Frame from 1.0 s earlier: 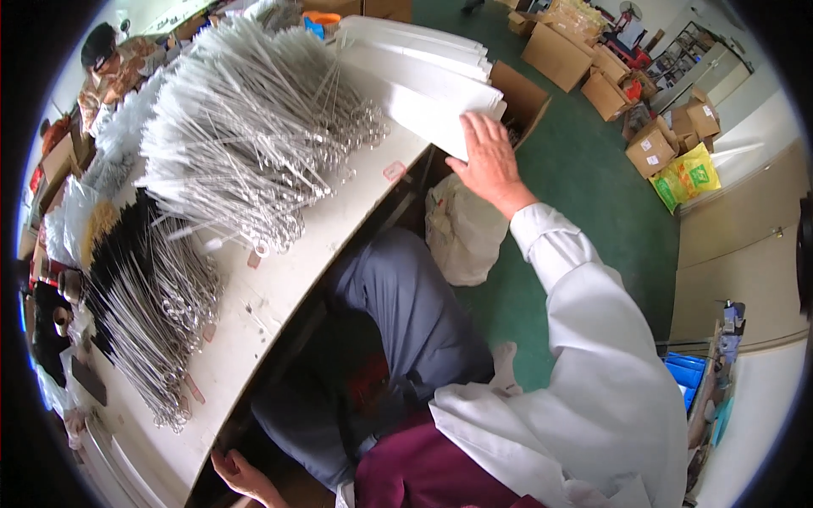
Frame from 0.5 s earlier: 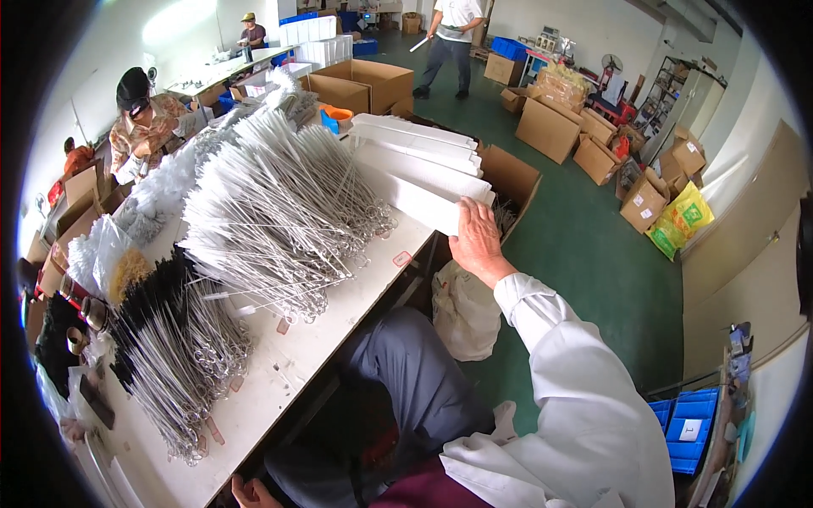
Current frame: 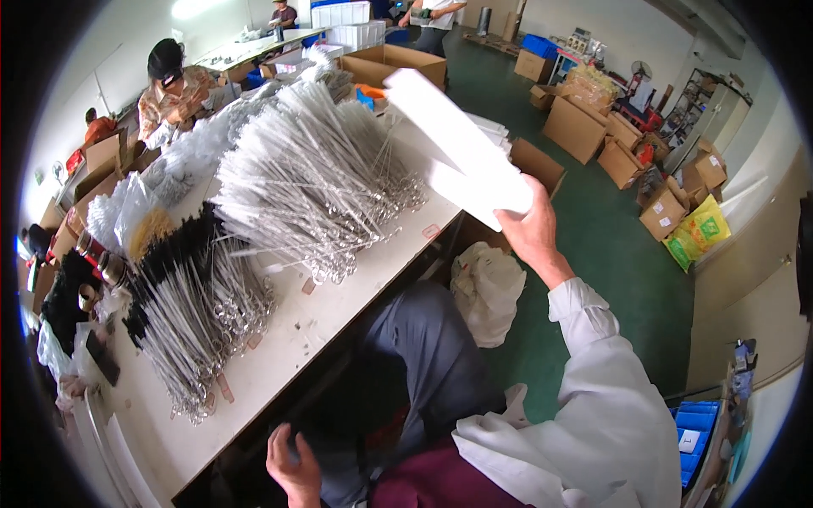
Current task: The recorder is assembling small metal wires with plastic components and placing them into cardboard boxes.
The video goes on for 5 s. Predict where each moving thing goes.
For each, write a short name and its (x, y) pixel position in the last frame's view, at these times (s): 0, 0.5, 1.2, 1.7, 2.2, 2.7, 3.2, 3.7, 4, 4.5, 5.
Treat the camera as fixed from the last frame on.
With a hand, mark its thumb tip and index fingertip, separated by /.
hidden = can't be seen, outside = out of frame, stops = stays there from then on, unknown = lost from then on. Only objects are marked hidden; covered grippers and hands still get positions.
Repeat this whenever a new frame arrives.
long white cardboard box: (457, 140) (295, 380) (292, 384) (293, 392) (295, 395) (293, 387) (277, 374) (280, 364) (285, 366) (294, 380) (305, 405)
left hand: (298, 439)/(283, 425) (329, 385)/(309, 341) (314, 387)/(295, 352) (320, 390)/(298, 356) (317, 394)/(297, 362) (308, 401)/(281, 369) (285, 393)/(255, 365) (285, 383)/(255, 362) (285, 405)/(250, 378) (279, 427)/(244, 405) (327, 413)/(295, 390)
right hand: (496, 214)/(520, 180) (365, 366)/(332, 335) (336, 359)/(340, 334) (340, 349)/(344, 351) (347, 365)/(328, 332) (340, 369)/(315, 343) (315, 355)/(290, 333) (312, 356)/(287, 332) (329, 354)/(304, 320) (347, 337)/(325, 320) (337, 378)/(327, 350)

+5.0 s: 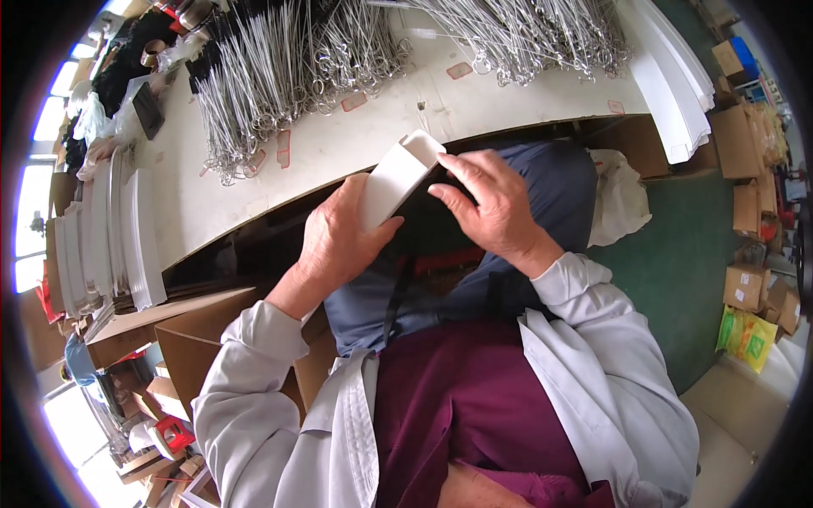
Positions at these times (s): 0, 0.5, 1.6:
long white cardboard box: (376, 203) (392, 242) (415, 259)
left hand: (394, 224)/(370, 181) (419, 249)/(400, 194) (436, 263)/(408, 223)
right hand: (435, 189)/(444, 151) (422, 219)/(423, 218) (425, 236)/(425, 243)

